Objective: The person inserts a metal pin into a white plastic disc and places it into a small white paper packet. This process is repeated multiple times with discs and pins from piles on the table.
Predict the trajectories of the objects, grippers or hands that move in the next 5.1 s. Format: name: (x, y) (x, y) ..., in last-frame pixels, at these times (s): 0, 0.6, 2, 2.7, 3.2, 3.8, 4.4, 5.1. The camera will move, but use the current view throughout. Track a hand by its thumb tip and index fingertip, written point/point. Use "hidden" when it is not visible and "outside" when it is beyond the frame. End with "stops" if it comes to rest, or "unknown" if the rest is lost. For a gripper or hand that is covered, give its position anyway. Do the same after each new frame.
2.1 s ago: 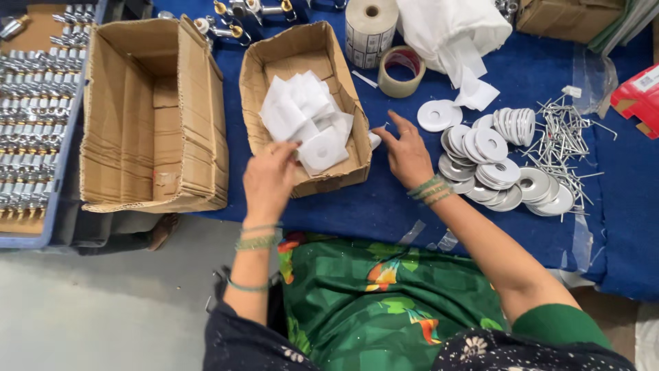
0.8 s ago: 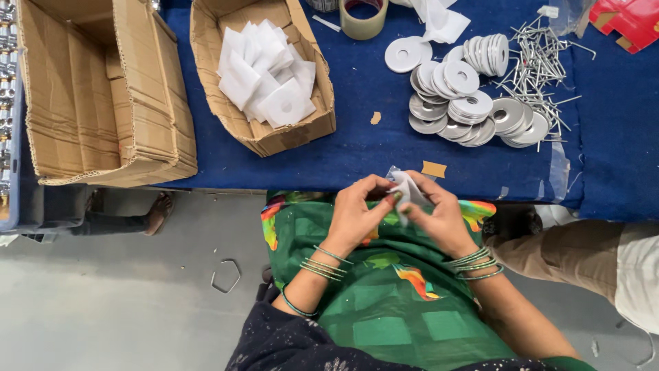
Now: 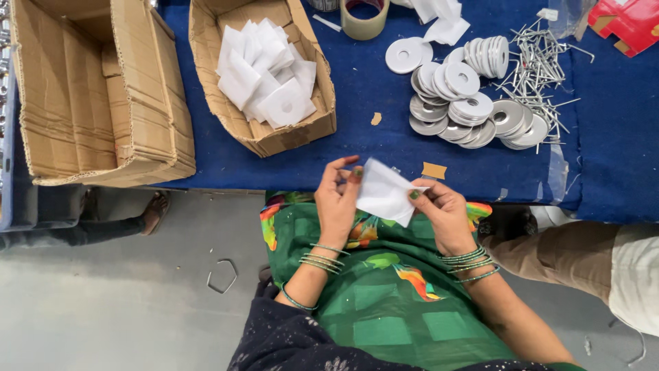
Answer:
small white paper packet: (387, 192) (371, 191) (383, 199) (380, 193) (383, 184) (375, 180) (407, 182) (406, 179)
shiny metal disc with hole: (505, 116) (505, 116) (452, 134) (399, 175) (395, 175) hidden hidden hidden
bent metal pin: hidden hidden hidden hidden hidden hidden (580, 51) (593, 58)
left hand: (358, 170)/(355, 163) (358, 180)/(373, 180) (375, 197)/(376, 194) (380, 191)/(375, 187) (377, 179)/(378, 176) (361, 161)/(370, 146) (404, 194)/(394, 183) (406, 198)/(398, 185)
right hand: (415, 193)/(413, 183) (430, 165)/(428, 151) (467, 121)/(470, 104) (413, 161)/(410, 149) (404, 158)/(403, 147) (398, 174)/(399, 168) (479, 137)/(474, 122) (594, 91)/(593, 84)

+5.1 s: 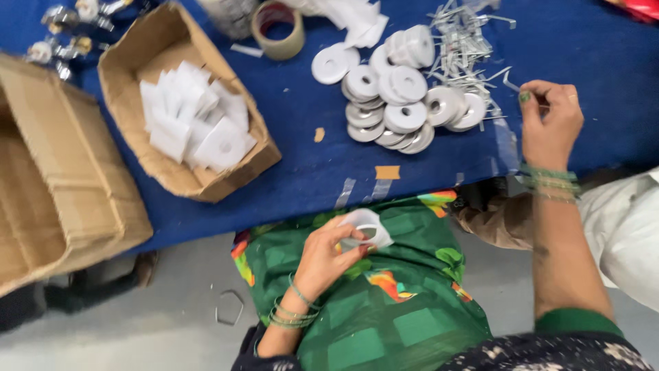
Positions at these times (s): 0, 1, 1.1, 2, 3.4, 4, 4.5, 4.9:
small white paper packet: (366, 230) (354, 225) (353, 224) (367, 260) (371, 266) (377, 258) (200, 108) (205, 112)
left hand: (369, 250)/(360, 237) (347, 252)/(339, 242) (348, 253)/(342, 242) (347, 270)/(348, 262) (348, 267)/(343, 258) (351, 267)/(349, 252) (210, 136)/(200, 116) (201, 135)/(194, 125)
right hand: (527, 98)/(523, 93) (365, 249)/(364, 237) (363, 247)/(359, 238) (372, 262)/(370, 243) (376, 261)/(364, 249) (386, 252)/(377, 242) (383, 142)/(375, 133) (333, 7)/outside

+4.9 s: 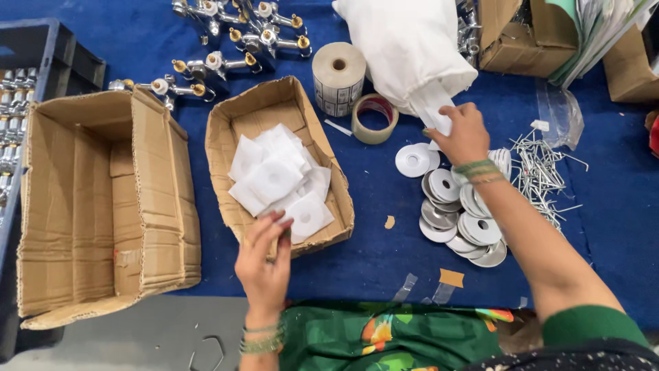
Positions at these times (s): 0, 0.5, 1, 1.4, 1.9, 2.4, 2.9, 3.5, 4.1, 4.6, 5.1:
small white paper packet: (439, 124) (458, 234) outside outside outside outside outside outside outside outside outside
shiny metal disc with hole: hidden hidden hidden hidden hidden hidden hidden (579, 291) (549, 268) (501, 356) (477, 355)
white disc with hole: (515, 225) (515, 225) (515, 225) (515, 225) (515, 225) (515, 225) (514, 233) (493, 230) (501, 240) stops
left hand: (288, 233)/(288, 224) (406, 311)/(378, 260) outside/(444, 361) outside outside (423, 369)/(426, 348) outside outside outside outside outside
right hand: (429, 132)/(442, 113) (467, 238)/(463, 228) outside/(468, 358) outside outside/(510, 365) (464, 367)/(461, 357) (545, 267)/(567, 248) (503, 286)/(514, 262) (573, 287)/(592, 255) (516, 349)/(507, 323) (505, 351)/(497, 329)

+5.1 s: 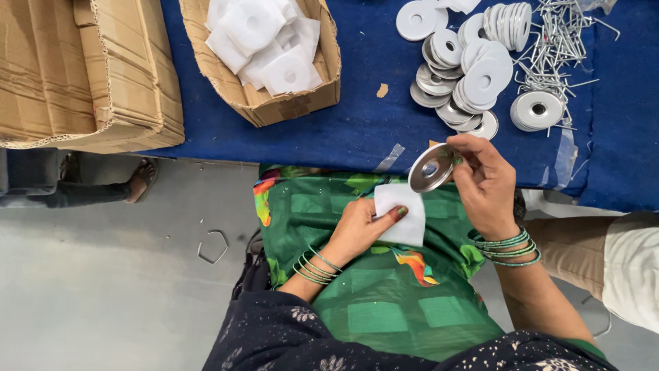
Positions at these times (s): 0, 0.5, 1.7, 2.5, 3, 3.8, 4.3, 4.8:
small white paper packet: (399, 214) (402, 216) (387, 191) (427, 208) (413, 209) (391, 202) (386, 207) (378, 195)
shiny metal disc with hole: (431, 168) (421, 181) hidden hidden hidden hidden hidden hidden
bent metal pin: hidden hidden hidden (563, 86) (562, 54) hidden hidden hidden
left hand: (403, 213)/(402, 209) (405, 221)/(402, 210) (389, 204)/(385, 176) (419, 223)/(414, 212) (406, 225)/(404, 214) (390, 222)/(388, 207) (386, 220)/(386, 205) (393, 209)/(387, 190)
right hand: (458, 163)/(452, 140) (451, 174)/(445, 156) (418, 197)/(418, 186) (556, 88)/(576, 73) (566, 63)/(570, 54) (406, 205)/(395, 195) (408, 211)/(404, 196) (394, 212)/(402, 199)

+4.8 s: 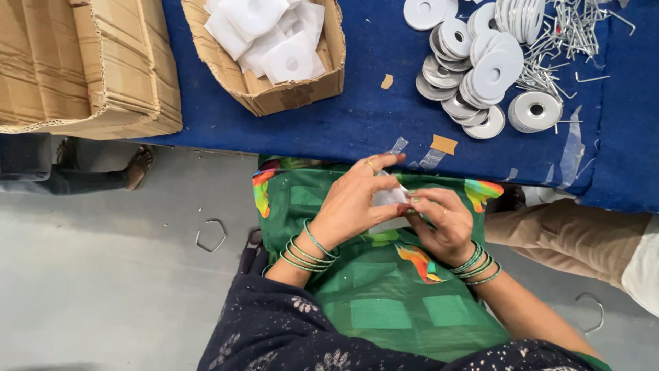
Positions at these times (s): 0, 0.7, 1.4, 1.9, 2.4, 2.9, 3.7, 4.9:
small white paper packet: (391, 194) (396, 221) (396, 232) (396, 233) (257, 4) (240, 9) stops
small white paper packet: outside outside outside outside outside outside (415, 82) (397, 192)
left hand: (406, 209)/(401, 188) (389, 228)/(392, 220) (388, 240)/(393, 219) (389, 230)/(390, 216) (259, 67)/(262, 47) (248, 61)/(247, 36) (368, 140)/(372, 109) (378, 154)/(377, 159)
right hand: (406, 210)/(416, 199) (410, 229)/(418, 212) (413, 238)/(417, 225) (415, 229)/(415, 218) (435, 196)/(434, 183) (448, 100)/(444, 85) (439, 77)/(442, 65) (426, 184)/(422, 174)

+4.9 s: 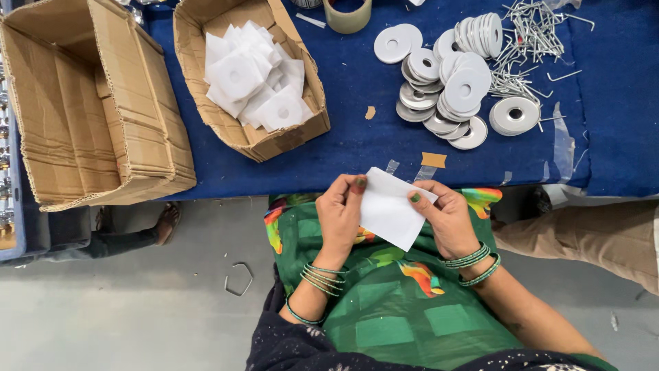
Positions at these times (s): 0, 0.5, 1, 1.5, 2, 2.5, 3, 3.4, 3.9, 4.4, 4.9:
small white paper packet: (393, 208) (368, 192) (382, 214) (397, 233) (396, 235) (386, 233) (389, 236) (389, 239) (384, 236) (382, 219) (384, 221)
small stack of white discs: (514, 115) (514, 115) (513, 111) (510, 116) (524, 107) (392, 120) (382, 116) stops
shiny metal disc with hole: hidden hidden hidden hidden hidden hidden hidden hidden (420, 81) (418, 160) (387, 193)
left hand: (362, 176)/(365, 180) (352, 185)/(366, 184) (371, 203)/(382, 202) (389, 220)/(399, 218) (388, 221)/(398, 219) (378, 217)/(389, 213) (389, 226)/(396, 220) (391, 230)/(398, 223) (383, 228)/(391, 221) (385, 217)/(384, 205) (389, 221)/(387, 213)
right hand: (415, 196)/(412, 187) (417, 188)/(416, 180) (507, 135)/(519, 116) (500, 138)/(509, 114) (544, 106)/(548, 84) (392, 121)/(394, 88) (386, 141)/(379, 114) (381, 141)/(376, 119) (436, 83)/(422, 74) (438, 148)/(430, 138) (404, 188)/(401, 173)

